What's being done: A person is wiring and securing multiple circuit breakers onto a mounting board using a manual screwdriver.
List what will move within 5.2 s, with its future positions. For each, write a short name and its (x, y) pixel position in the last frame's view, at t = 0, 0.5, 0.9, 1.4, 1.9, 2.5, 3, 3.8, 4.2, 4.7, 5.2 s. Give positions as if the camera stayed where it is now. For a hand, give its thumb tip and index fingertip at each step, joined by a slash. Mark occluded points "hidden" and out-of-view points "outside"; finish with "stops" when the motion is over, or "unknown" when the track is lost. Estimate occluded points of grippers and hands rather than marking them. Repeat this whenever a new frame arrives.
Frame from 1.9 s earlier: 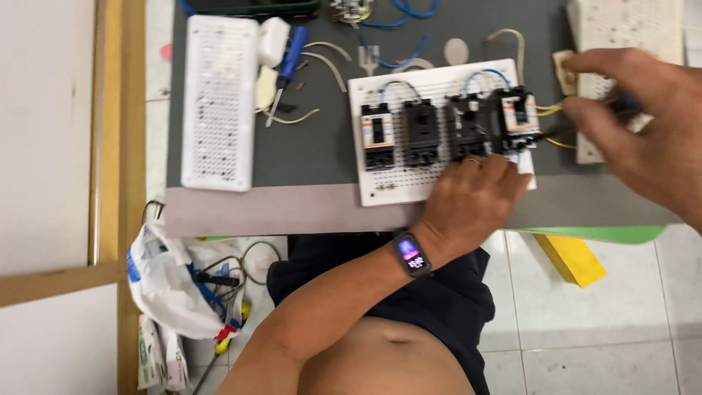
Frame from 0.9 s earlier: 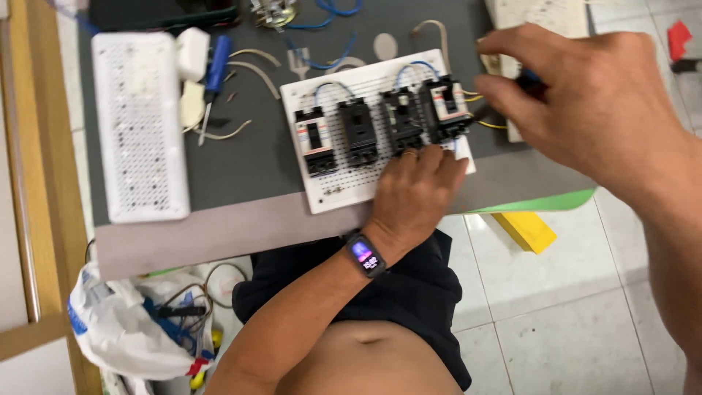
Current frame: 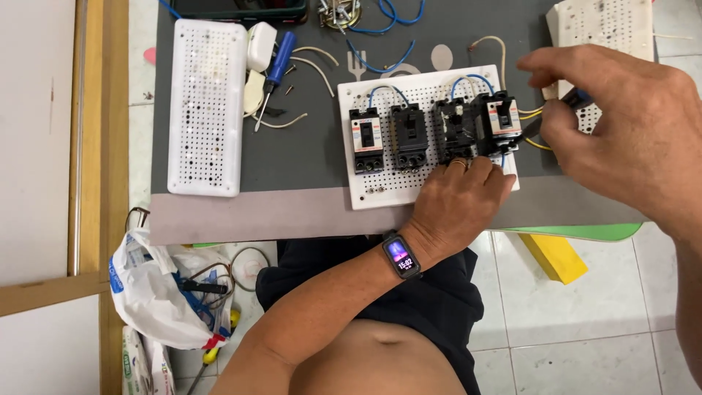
screwdriver with blue and black handle: (559, 110) (578, 106) (581, 108) (576, 103) (578, 105) (579, 105) (564, 111) (575, 111) (577, 108) (569, 112) (580, 112)
left hand: (512, 171)/(486, 191) (498, 166)/(485, 194) (497, 167)/(485, 195) (493, 167)/(486, 190) (498, 167)/(486, 192) (493, 168)/(487, 192) (519, 177)/(494, 187) (512, 173)/(492, 189) (497, 167)/(489, 187) (514, 177)/(496, 183) (517, 171)/(490, 191)
right hand: (567, 100)/(525, 61) (563, 81)/(554, 59) (572, 85)/(555, 69) (559, 98)/(547, 57) (549, 85)/(547, 62) (567, 104)/(542, 58) (558, 112)/(523, 64) (561, 112)/(535, 73) (554, 104)/(542, 68) (585, 141)/(556, 35) (586, 103)/(557, 52)

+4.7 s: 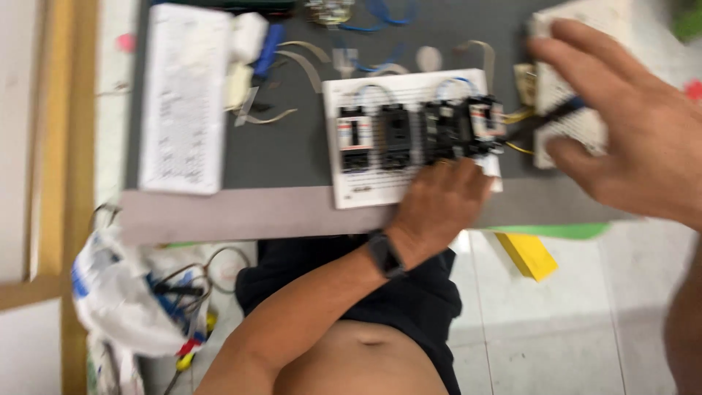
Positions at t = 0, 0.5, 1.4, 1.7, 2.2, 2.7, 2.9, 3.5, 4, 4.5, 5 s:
screwdriver with blue and black handle: (548, 116) (559, 117) (551, 114) (547, 112) (561, 114) (558, 124) (566, 123) (550, 119) (546, 120) (557, 118) (555, 124)
left hand: (494, 178)/(478, 184) (497, 172)/(472, 192) (480, 168)/(469, 192) (481, 168)/(466, 194) (476, 169)/(470, 194) (502, 177)/(475, 188) (498, 176)/(485, 171) (496, 169)/(485, 173) stops
right hand: (562, 145)/(538, 42) (564, 109)/(539, 58) (543, 105)/(527, 63) (518, 97)/(528, 71) (549, 89)/(555, 57) (565, 122)/(524, 61) (574, 118)/(534, 64) (537, 124)/(531, 63) (540, 109)/(532, 68) (552, 116)/(540, 58) (566, 119)/(538, 70)

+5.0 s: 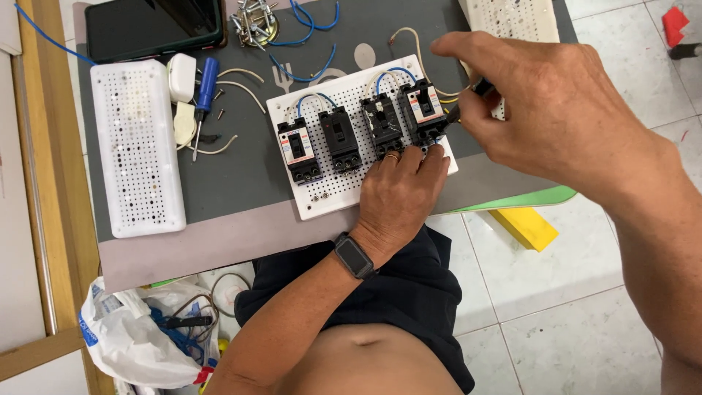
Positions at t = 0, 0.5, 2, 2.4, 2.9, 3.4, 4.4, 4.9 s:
right hand: (483, 89)/(441, 48) (484, 94)/(440, 45) (441, 72)/(438, 49) (449, 67)/(439, 52) (474, 86)/(427, 49) (449, 88)/(435, 50) (480, 83)/(434, 48) (446, 77)/(443, 42)

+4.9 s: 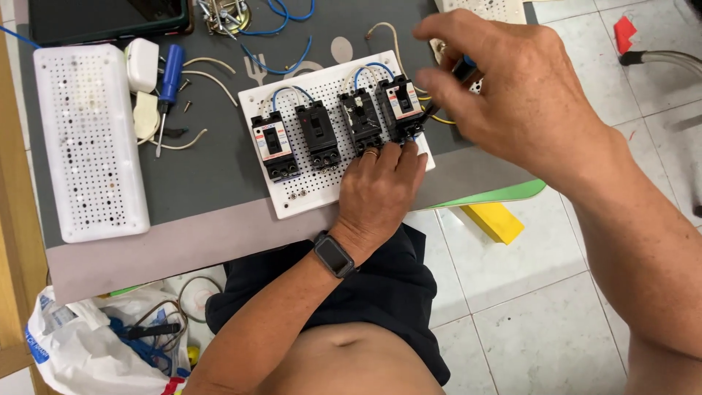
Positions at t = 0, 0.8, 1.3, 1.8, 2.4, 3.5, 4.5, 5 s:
screwdriver with blue and black handle: (452, 81) (453, 83) (449, 80) (446, 83) (457, 82) (451, 88) (447, 97) (454, 85)
short blue wire: (412, 139) (414, 143) (413, 142) (413, 141) (413, 143) (413, 146) (292, 63) (263, 54)
left hand: (424, 150)/(409, 152) (424, 149)/(404, 165) (418, 149)/(405, 170) (418, 152)/(404, 168) (418, 148)/(403, 173) (423, 154)/(401, 178) (300, 43)/(259, 34) (275, 166)/(264, 145)
right hand: (424, 71)/(421, 35) (456, 77)/(412, 41) (428, 70)/(411, 42) (453, 78)/(409, 38) (421, 74)/(429, 40) (457, 81)/(423, 45) (433, 77)/(421, 50) (465, 91)/(415, 32)

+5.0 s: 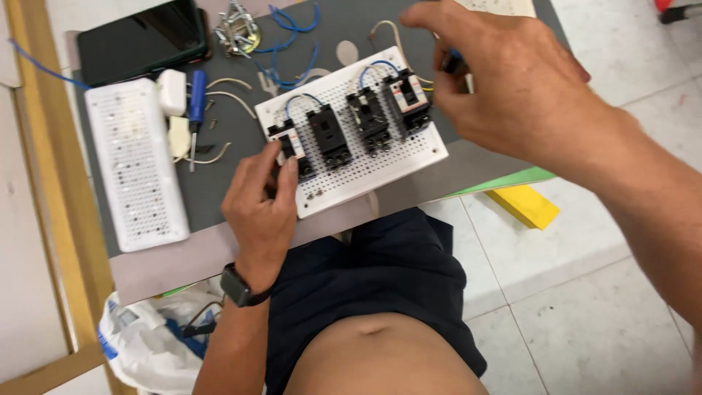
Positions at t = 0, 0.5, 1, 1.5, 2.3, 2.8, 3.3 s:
screwdriver with blue and black handle: (450, 68) (464, 66) (467, 64) (462, 69) (441, 71) (445, 72) (451, 68)
right hand: (461, 72)/(406, 23) (467, 68)/(456, 56) (468, 63)/(459, 54) (439, 54)/(440, 36) (437, 80)/(396, 24) (456, 76)/(407, 24) (457, 72)/(410, 22)

